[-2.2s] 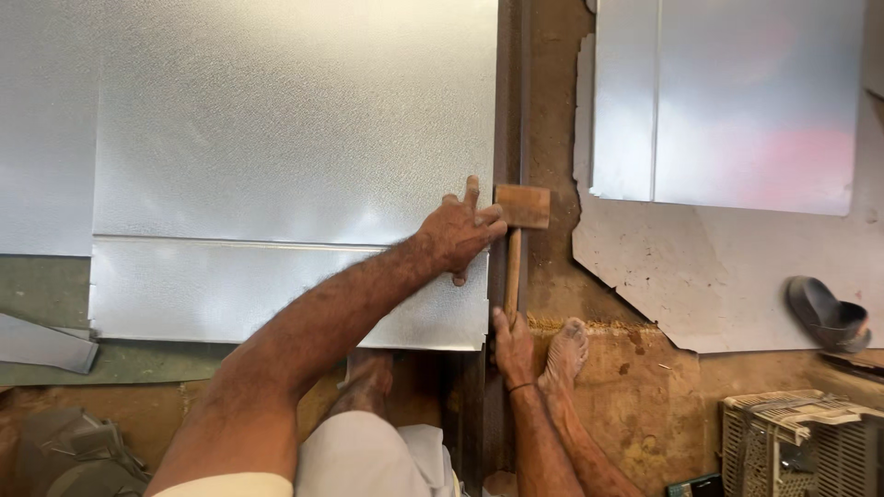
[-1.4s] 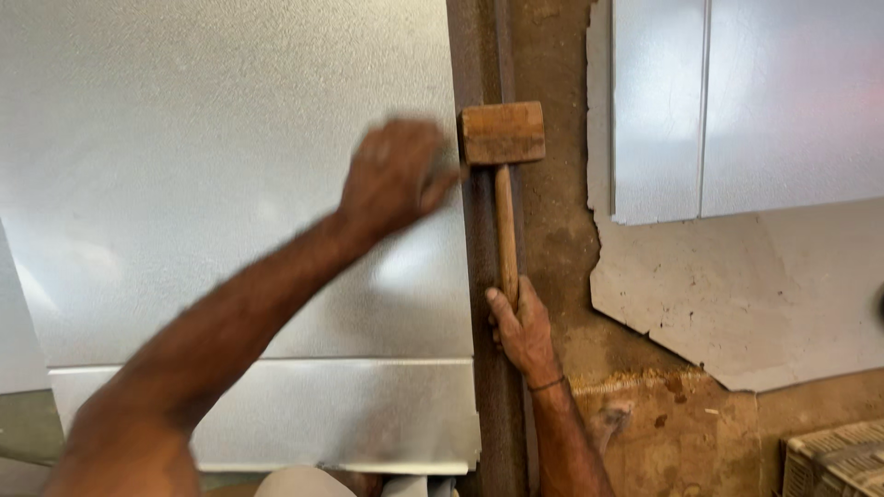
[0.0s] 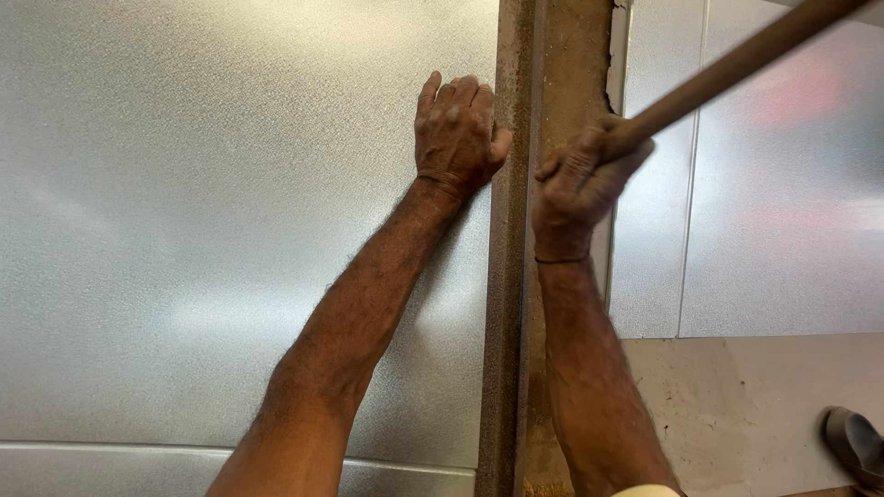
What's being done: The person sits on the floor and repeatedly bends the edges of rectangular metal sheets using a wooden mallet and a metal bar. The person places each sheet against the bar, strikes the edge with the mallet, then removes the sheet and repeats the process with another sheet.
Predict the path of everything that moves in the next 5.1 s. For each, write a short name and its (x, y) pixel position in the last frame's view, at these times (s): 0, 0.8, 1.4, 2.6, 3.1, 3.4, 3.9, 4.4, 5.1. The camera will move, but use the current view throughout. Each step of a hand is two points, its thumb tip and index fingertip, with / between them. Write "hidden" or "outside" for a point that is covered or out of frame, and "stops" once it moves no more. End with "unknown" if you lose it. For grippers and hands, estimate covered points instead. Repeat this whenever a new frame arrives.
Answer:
wooden mallet: (746, 62) (638, 50) (741, 70) (533, 148) (575, 102) (550, 114) (629, 153) (591, 182) (516, 191)
large creased metal sheet: (242, 228) (226, 217) (242, 235) (241, 237) (247, 239) (251, 252) (249, 246) (250, 256) (256, 257)
left hand: (492, 123)/(483, 100) (491, 124)/(482, 100) (513, 215)/(471, 153) (484, 287)/(467, 211) (486, 292)/(467, 213) (482, 291)/(465, 212) (477, 291)/(460, 216) (471, 294)/(458, 220) (474, 400)/(446, 319)
right hand: (597, 132)/(605, 123) (557, 127)/(541, 146) (597, 174)/(589, 169) (546, 255)/(551, 261) (523, 181)/(524, 196) (504, 202)/(515, 213) (517, 224)/(525, 233) (509, 263)/(518, 273) (527, 280)/(527, 286)

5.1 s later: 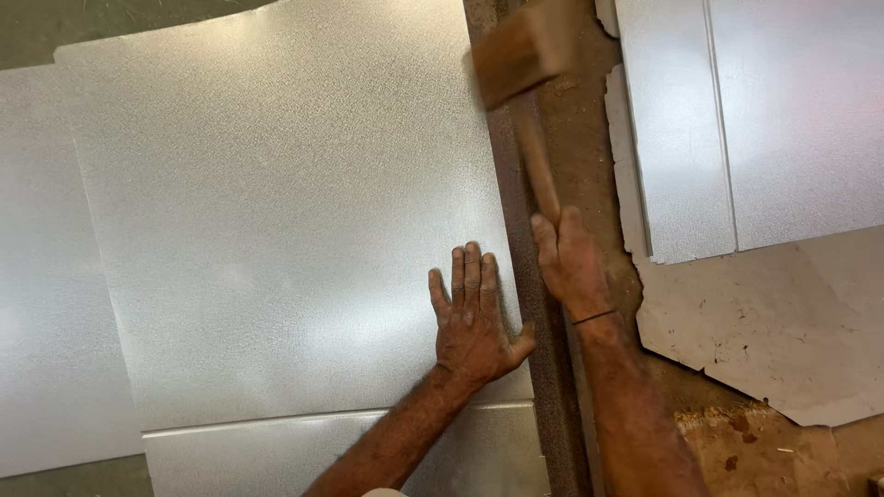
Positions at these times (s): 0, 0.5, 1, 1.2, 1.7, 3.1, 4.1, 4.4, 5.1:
wooden mallet: (525, 110) (689, 149) (558, 218) (763, 233) (567, 116) (581, 210) (588, 251) (585, 277) (700, 367)
large creased metal sheet: (297, 248) (293, 251) (299, 253) (299, 246) (303, 246) (297, 264) (307, 288) (310, 296) (304, 325)
left hand: (528, 329)/(481, 263) (523, 330)/(478, 265) (520, 330)/(477, 264) (519, 333)/(477, 266) (519, 329)/(479, 261) (513, 331)/(470, 267) (514, 372)/(469, 310) (512, 376)/(467, 313) (484, 348)/(471, 311)
right hand: (555, 206)/(560, 209) (592, 272)/(581, 273) (593, 310)/(583, 324) (635, 281)/(604, 295) (536, 206)/(544, 223) (544, 307)/(561, 314) (569, 336)/(563, 335) (572, 374)/(567, 377) (605, 467)/(595, 463)

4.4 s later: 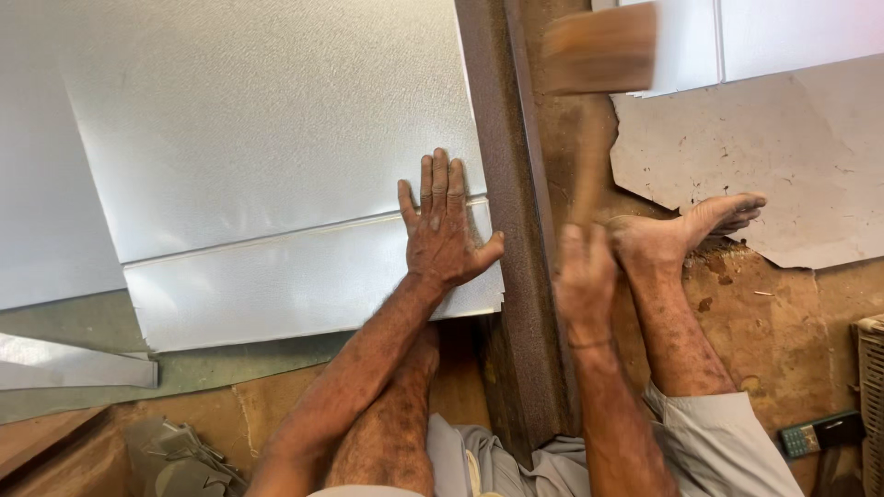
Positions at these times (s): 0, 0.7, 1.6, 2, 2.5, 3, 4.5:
wooden mallet: (595, 110) (685, 225) (560, 172) (657, 208) (545, 152) (689, 106) (612, 45)
large creased metal sheet: (272, 117) (274, 151) (269, 155) (266, 140) (267, 131) (274, 124) (266, 109)
left hand: (499, 224)/(453, 149) (471, 193)/(459, 148) (477, 193)/(472, 144) (495, 205)/(465, 143) (498, 209)/(462, 133) (499, 175)/(463, 89) (497, 141)/(461, 54)
right hand: (561, 221)/(556, 226) (579, 311)/(570, 309) (535, 256)/(546, 267) (546, 269)/(553, 286) (525, 254)/(540, 265) (554, 200)/(567, 212) (531, 136)/(554, 129)

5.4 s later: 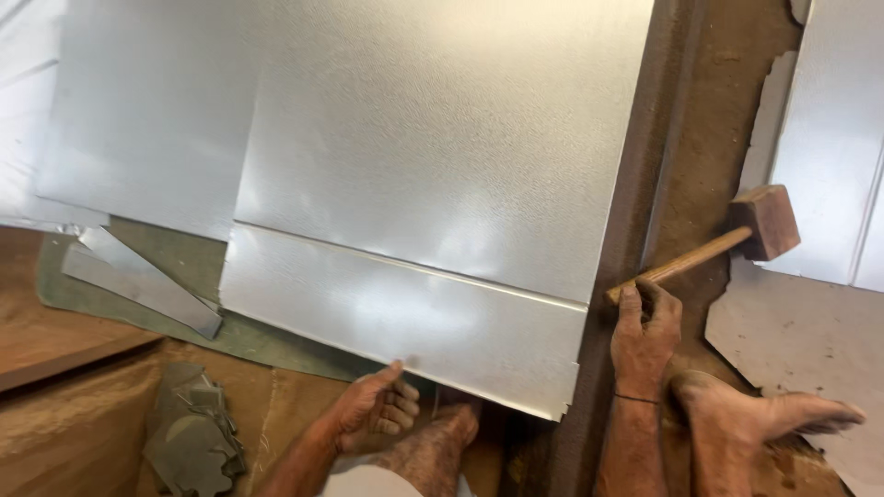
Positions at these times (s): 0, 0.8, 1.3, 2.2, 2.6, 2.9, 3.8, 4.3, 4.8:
wooden mallet: (725, 242) hidden hidden (685, 276) (685, 276) (705, 271) (602, 377) (638, 383) (768, 493)
large creased metal sheet: (435, 159) (551, 145) (525, 127) (355, 101) (374, 129) (381, 141) (404, 201) stops
left hand: (398, 355)/(413, 371) (364, 262)/(364, 250) (267, 181)/(263, 164) (518, 298)/(527, 300) (524, 306)/(533, 307) (532, 307)/(539, 308) stops
right hand: (624, 286)/(639, 279) (604, 346)/(602, 339) (579, 338)/(607, 323) (561, 264)/(578, 247) (589, 271)/(598, 258) (631, 270)/(678, 241) (578, 448)/(568, 443) (589, 457)/(583, 459) (635, 482)/(630, 461)

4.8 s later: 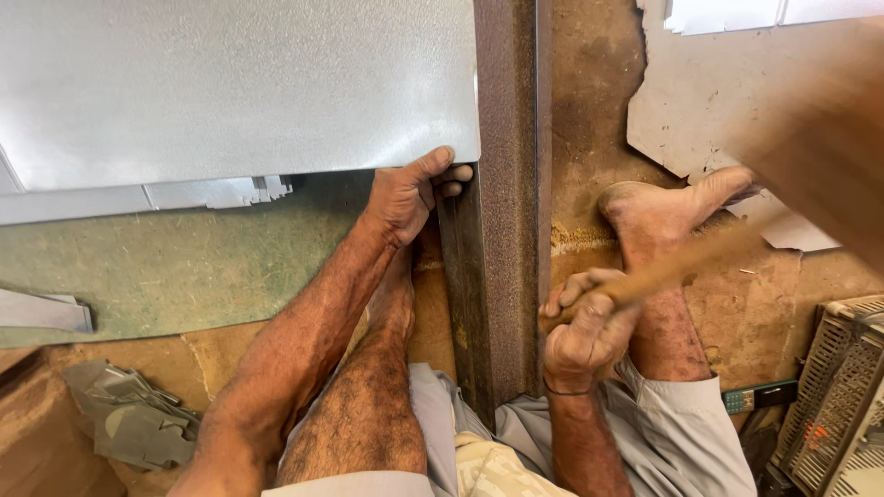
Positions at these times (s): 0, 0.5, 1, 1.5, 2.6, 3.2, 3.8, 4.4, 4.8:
wooden mallet: (746, 235) (573, 176) (522, 199) (519, 222) outside hidden hidden hidden hidden
large creased metal sheet: (228, 52) (194, 63) (154, 94) (159, 81) outside outside outside outside outside
left hand: (444, 155)/(451, 155) (442, 152)/(451, 152) (410, 162)/(426, 158) (300, 201)/(297, 197) outside outside outside outside (522, 21)/outside
right hand: (593, 293)/(584, 275) (528, 276)/(522, 293) (507, 284)/(522, 287) (512, 282)/(519, 283) outside outside outside outside outside

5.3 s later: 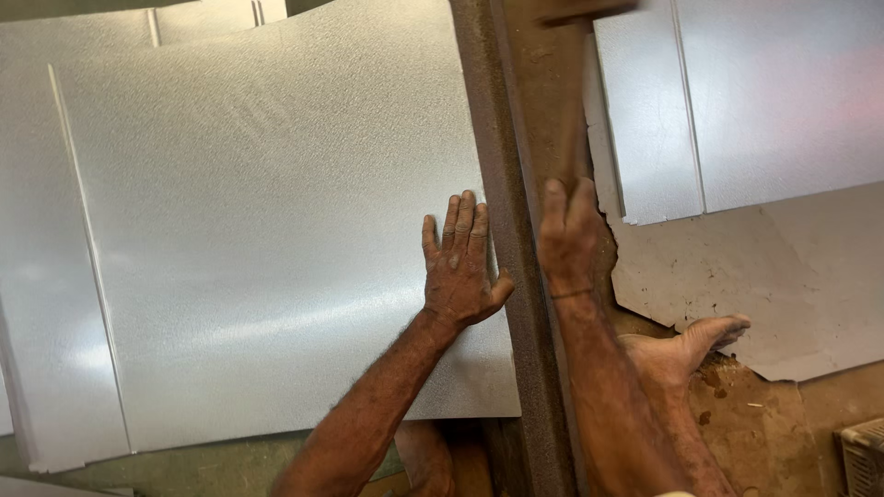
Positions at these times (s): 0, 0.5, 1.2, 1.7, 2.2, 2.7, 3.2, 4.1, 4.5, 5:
wooden mallet: (577, 62) (550, 117) (662, 44) (529, 81) (646, 96) (596, 119) (499, 168) (701, 292) (670, 338) (576, 311)
large creased metal sheet: (249, 235) (252, 221) (258, 213) (272, 235) (263, 214) (252, 236) (254, 229) (269, 234) (272, 239) (278, 253)
left hand: (501, 266)/(477, 201) (498, 270)/(476, 202) (500, 274)/(479, 203) (493, 270)/(472, 202) (492, 272)/(470, 204) (487, 271)/(464, 205) (488, 268)/(464, 219) (510, 354)/(463, 284) (508, 370)/(475, 306) (514, 375)/(477, 308)
right hand: (556, 185)/(562, 184) (540, 249)/(557, 252) (537, 129)/(543, 140) (503, 195)/(517, 199) (518, 204)/(536, 205) (521, 231)/(535, 237) (536, 281)/(551, 284) (580, 353)/(591, 362) (571, 373)/(591, 382) (568, 424)/(585, 431)

